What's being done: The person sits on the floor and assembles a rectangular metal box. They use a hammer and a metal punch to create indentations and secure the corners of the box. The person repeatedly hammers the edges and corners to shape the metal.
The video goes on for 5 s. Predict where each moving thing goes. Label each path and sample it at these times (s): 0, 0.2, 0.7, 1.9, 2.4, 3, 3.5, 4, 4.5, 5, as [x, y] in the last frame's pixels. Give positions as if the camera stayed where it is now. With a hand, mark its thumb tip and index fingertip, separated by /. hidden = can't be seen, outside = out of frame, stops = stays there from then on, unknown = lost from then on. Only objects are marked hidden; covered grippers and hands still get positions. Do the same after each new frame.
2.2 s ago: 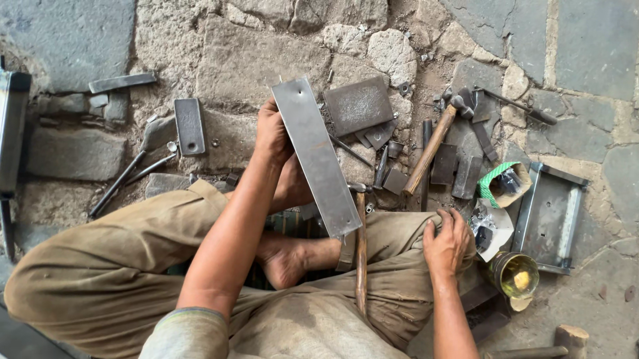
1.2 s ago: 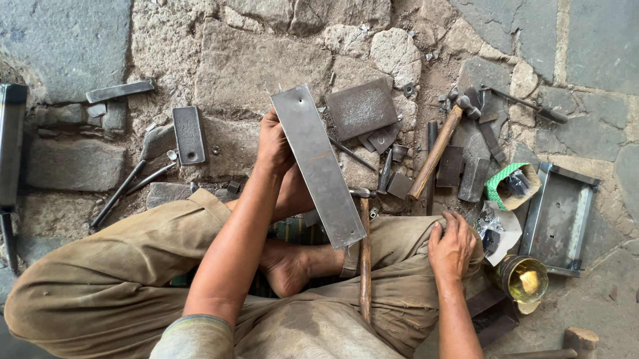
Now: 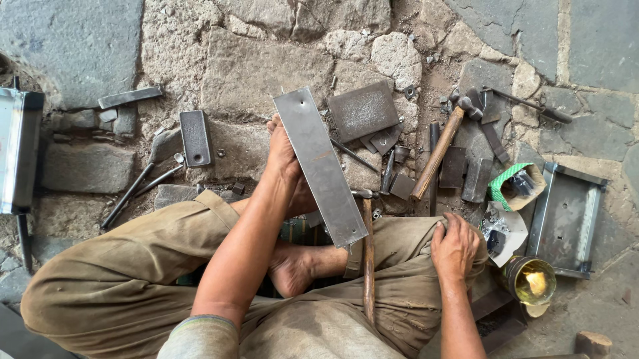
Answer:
rectangular sheet metal box: [319, 167] [320, 167] [320, 167] [321, 176] [321, 167] [321, 160] [332, 155] [333, 153] [325, 152] [326, 153]
rectangular steel block with a hole: [196, 139] [196, 139] [196, 139] [196, 139] [196, 139] [196, 139] [196, 139] [199, 131] [224, 135] hidden
left hand: [286, 108]/[290, 112] [285, 108]/[289, 111] [281, 115]/[293, 111] [299, 123]/[299, 118] [296, 123]/[299, 113] [295, 111]/[297, 103] [305, 110]/[310, 101] [227, 128]/[178, 124] [236, 116]/[221, 121] [280, 97]/[310, 97]
right hand: [440, 224]/[448, 213] [440, 224]/[448, 214] [438, 223]/[446, 214] [437, 229]/[446, 219] [435, 223]/[445, 213] [315, 104]/[317, 95] [317, 86]/[323, 77] [320, 81]/[324, 76] [310, 79]/[312, 73] [311, 85]/[314, 81]

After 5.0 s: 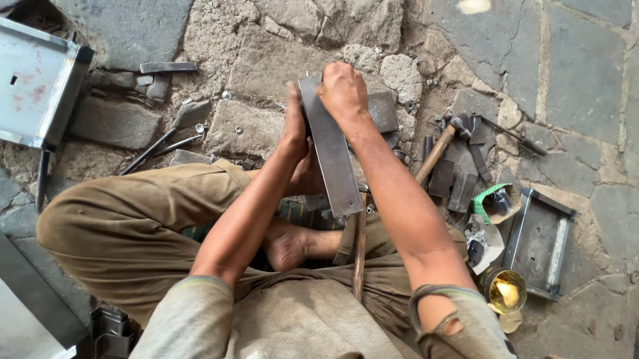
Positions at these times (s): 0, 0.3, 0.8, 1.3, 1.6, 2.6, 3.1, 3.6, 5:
small ball-peen hammer with wooden handle: [360, 239] [360, 239] [390, 242] [372, 119] [364, 103] [358, 110] [361, 118] [358, 108] [371, 110]
left hand: [299, 89]/[323, 96] [317, 109]/[320, 101] [320, 109]/[322, 97] [319, 114]/[321, 101] stops
right hand: [326, 85]/[329, 82] [344, 90]/[349, 85] [379, 227]/[391, 218] [385, 168]/[394, 136] [377, 152]/[387, 120] [374, 154]/[383, 122] [377, 167]/[386, 136] [377, 161]/[387, 130] [400, 168]/[401, 157]

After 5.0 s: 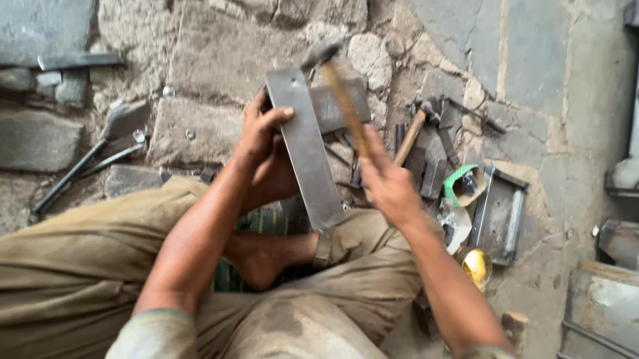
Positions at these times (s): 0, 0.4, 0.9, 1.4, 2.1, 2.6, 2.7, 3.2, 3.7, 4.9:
rectangular sheet metal box: [305, 148] [306, 147] [307, 145] [305, 146] [305, 144] [298, 128] [298, 128] [273, 101] [383, 104] [309, 77]
small ball-peen hammer with wooden handle: [346, 108] [358, 99] [549, 170] [350, 111] [343, 117] [357, 170] [353, 164] [353, 165] [353, 165] [365, 161]
rectangular steel block with a hole: hidden hidden hidden hidden hidden [221, 107] [183, 104] [139, 116] stops
left hand: [288, 112]/[286, 86] [290, 109]/[289, 85] [288, 109]/[287, 87] [287, 108]/[287, 88] [284, 106]/[284, 86] [226, 76]/[223, 88] [199, 81]/[172, 89] [208, 102]/[165, 74] [335, 83]/[299, 45] [281, 47]/[274, 51]
right hand: [380, 169]/[379, 156] [379, 172]/[378, 151] [412, 180]/[396, 179] [374, 169]/[375, 155] [371, 166]/[374, 146] [358, 175]/[353, 173] [353, 171]/[350, 169] [275, 142]/[312, 104] [422, 167]/[427, 135] [362, 190]/[377, 172]

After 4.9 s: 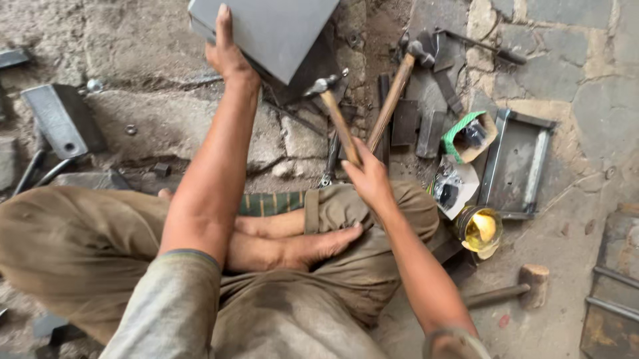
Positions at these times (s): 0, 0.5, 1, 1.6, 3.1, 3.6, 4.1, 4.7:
rectangular sheet metal box: [270, 32] [268, 44] [270, 42] [267, 45] [147, 24] [242, 93] [255, 85] [273, 75]
small ball-peen hammer with wooden handle: [340, 128] [337, 94] [334, 91] [327, 114] [382, 163] [400, 174] [370, 93] [356, 54]
left hand: [218, 2]/[219, 8] [217, 12]/[216, 24] [219, 10]/[219, 22] [219, 12]/[227, 22] outside [257, 8]/[243, 6] [204, 59]/[201, 25] [224, 34]/[232, 13]
right hand: [345, 159]/[360, 136] [349, 135]/[351, 112] [345, 134]/[348, 109] [340, 149]/[346, 123] [358, 193]/[376, 169] [388, 193]/[407, 168] [385, 128]/[390, 96] [380, 87]/[372, 52]

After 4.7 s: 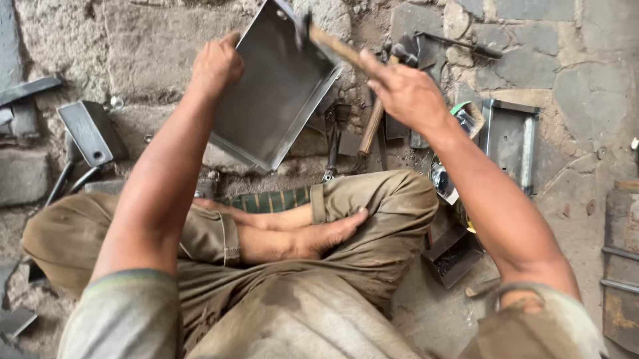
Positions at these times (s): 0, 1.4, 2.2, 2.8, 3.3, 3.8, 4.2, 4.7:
rectangular sheet metal box: [272, 88] [264, 75] [269, 59] [201, 87] [217, 87] [213, 85] [202, 89] [202, 88]
small ball-peen hammer with wooden handle: [344, 53] [336, 90] [326, 82] [322, 79] [273, 87] [308, 88] [280, 85] [304, 76]
left hand: [226, 52]/[232, 34] [249, 70]/[274, 21] [277, 30]/[280, 16] [178, 93]/[148, 49] [251, 127]/[220, 78] [251, 131]/[223, 82] [246, 137]/[216, 88] [246, 136]/[215, 87]
right hand: [369, 82]/[358, 51] [350, 115]/[352, 92] [342, 122]/[343, 98] [349, 102]/[332, 73] [314, 100]/[280, 84] [327, 122]/[325, 90] [299, 84]/[308, 66] [295, 88]/[305, 69]

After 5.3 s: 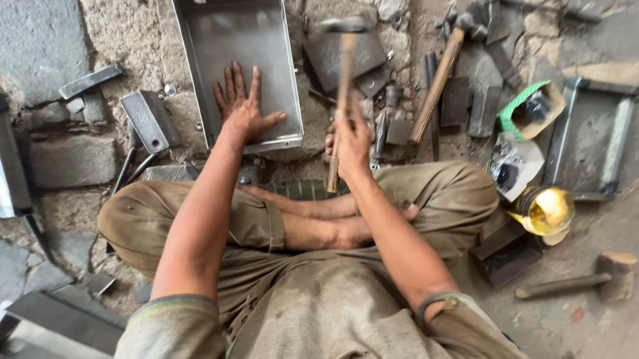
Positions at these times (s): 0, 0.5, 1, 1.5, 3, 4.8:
rectangular sheet metal box: [240, 70] [233, 68] [257, 45] [251, 68] [252, 84] hidden
small ball-peen hammer with wooden handle: [343, 95] [329, 145] [433, 142] [368, 100] [359, 194] [346, 86]
left hand: [286, 118]/[254, 67] [280, 102]/[247, 58] [259, 77]/[259, 81] [247, 65]/[252, 42] [204, 73]/[195, 43] unknown
right hand: [333, 117]/[346, 91] [335, 159]/[344, 133] [423, 171]/[441, 142] [391, 129]/[388, 96] [360, 188]/[369, 176] [354, 116]/[356, 89]

